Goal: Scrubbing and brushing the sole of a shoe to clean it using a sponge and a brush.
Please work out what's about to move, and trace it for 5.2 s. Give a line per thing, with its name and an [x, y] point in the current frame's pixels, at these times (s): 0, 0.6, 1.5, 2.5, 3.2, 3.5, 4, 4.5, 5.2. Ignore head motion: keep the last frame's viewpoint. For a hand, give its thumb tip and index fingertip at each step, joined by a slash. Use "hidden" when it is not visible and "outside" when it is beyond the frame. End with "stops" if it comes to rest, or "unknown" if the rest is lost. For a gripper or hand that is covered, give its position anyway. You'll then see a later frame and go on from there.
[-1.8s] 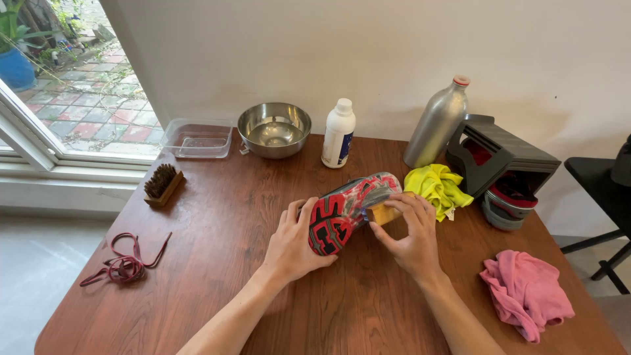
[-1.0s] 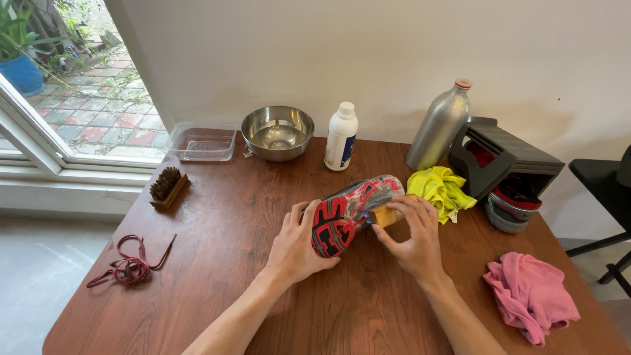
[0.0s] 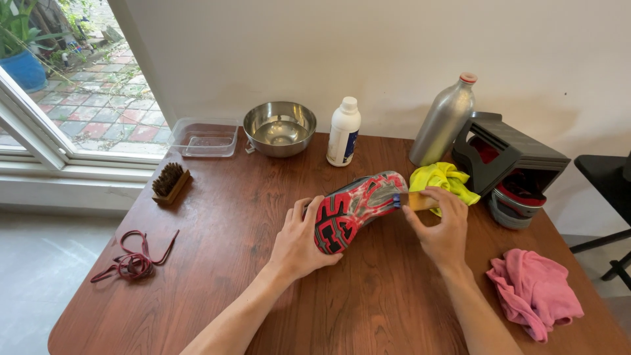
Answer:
wooden brush with blue bristles: [418, 200] [421, 200] [396, 208] [399, 206] [414, 201] [381, 213] [381, 219] [374, 220] [429, 203]
left hand: [340, 260]/[322, 199] [339, 262]/[327, 201] [340, 264]/[328, 203] [340, 265]/[326, 203] [340, 264]/[326, 203] [340, 262]/[324, 201] [341, 268]/[326, 199] [333, 260]/[321, 198] [326, 262]/[319, 198]
right hand: [402, 209]/[423, 193] [407, 206]/[425, 193] [381, 219]/[400, 199] [386, 216]/[405, 197] [401, 211]/[421, 192] [364, 228]/[377, 206] [368, 233]/[381, 211] [359, 233]/[369, 213] [415, 208]/[432, 194]

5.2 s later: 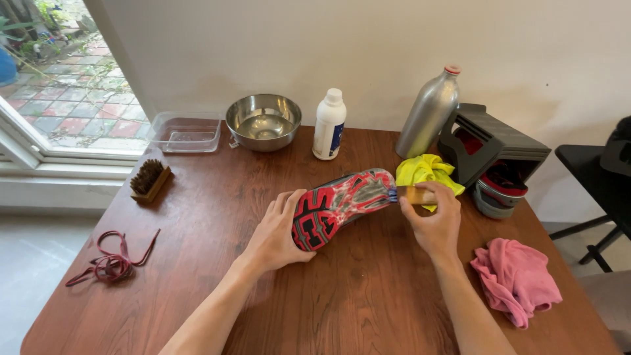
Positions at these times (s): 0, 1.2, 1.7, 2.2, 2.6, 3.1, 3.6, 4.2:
wooden brush with blue bristles: [414, 195] [367, 209] [393, 198] [392, 197] [392, 198] [395, 196] [401, 195] [401, 195]
left hand: [312, 256]/[304, 192] [322, 263]/[326, 201] [325, 265]/[320, 197] stops
right hand: [401, 201]/[417, 186] [346, 227]/[360, 206] [378, 209]/[396, 188] [376, 210]/[396, 187] [376, 210]/[396, 188] [380, 208]/[399, 186] [385, 204]/[406, 183] [384, 205]/[404, 184]

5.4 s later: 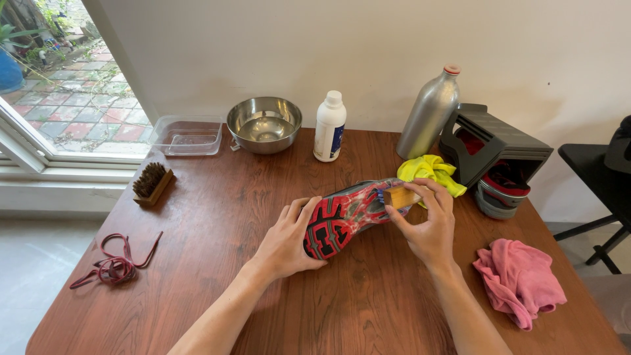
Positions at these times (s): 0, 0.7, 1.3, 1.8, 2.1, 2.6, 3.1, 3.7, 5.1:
wooden brush with blue bristles: [400, 196] [401, 196] [411, 192] [389, 204] [388, 204] [388, 203] [373, 213] [391, 205] [387, 207]
right hand: [385, 207]/[405, 186] [385, 206]/[405, 185] [398, 201]/[418, 183] [375, 214]/[392, 190] [374, 214]/[391, 191] [374, 215]/[391, 191] [360, 228]/[372, 202] [378, 216]/[394, 193] [372, 216]/[389, 195]

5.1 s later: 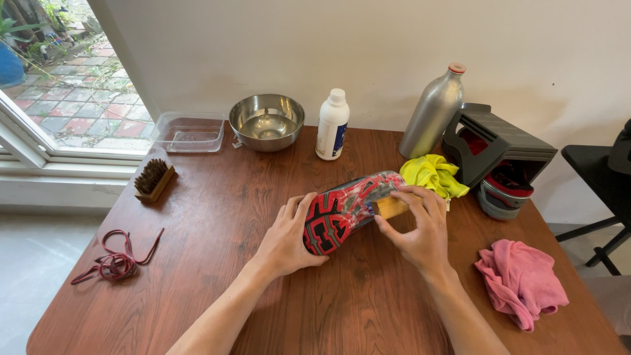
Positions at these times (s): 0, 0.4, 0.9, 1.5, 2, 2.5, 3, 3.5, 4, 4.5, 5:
wooden brush with blue bristles: [389, 206] [390, 206] [390, 206] [389, 206] [408, 198] [367, 215] [369, 214] [391, 204] [403, 198] [394, 198] [393, 197]
right hand: [374, 216]/[392, 195] [375, 215]/[392, 195] [375, 215]/[392, 194] [376, 216]/[392, 194] [394, 207]/[414, 189] [353, 231]/[366, 203] [356, 227]/[370, 203] [375, 216]/[393, 194] [389, 207]/[410, 188] [379, 212]/[396, 192] [379, 213]/[393, 192]

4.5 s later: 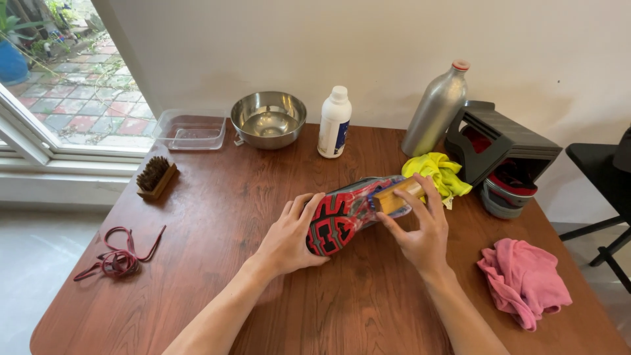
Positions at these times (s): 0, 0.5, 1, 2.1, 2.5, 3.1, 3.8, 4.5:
wooden brush with blue bristles: [395, 196] [394, 195] [394, 198] [398, 197] [376, 205] [384, 203] [401, 198] [378, 210]
right hand: [380, 210]/[397, 191] [380, 212]/[394, 191] [380, 212]/[397, 187] [384, 211]/[403, 186] [361, 223]/[376, 197] [370, 218]/[385, 192] [388, 211]/[409, 187] [361, 228]/[377, 202]

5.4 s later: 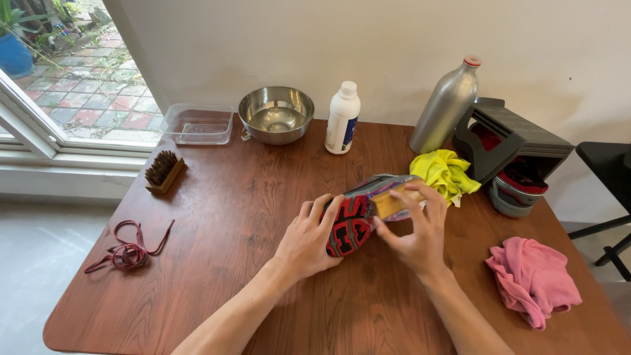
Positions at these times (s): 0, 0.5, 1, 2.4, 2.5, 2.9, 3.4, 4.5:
wooden brush with blue bristles: [392, 201] [386, 207] [406, 201] [434, 191] [413, 200] [435, 192] [429, 196] [439, 194]
left hand: [337, 258]/[340, 196] [335, 259]/[332, 191] [339, 255]/[324, 188] [329, 264]/[336, 198] [330, 264]/[335, 198] [332, 263]/[339, 199] stops
right hand: [374, 217]/[391, 193] [372, 223]/[385, 197] [388, 213]/[405, 190] [416, 202]/[435, 181] [392, 214]/[409, 190] [417, 203]/[438, 183] [406, 205]/[430, 185] [421, 202]/[444, 184]

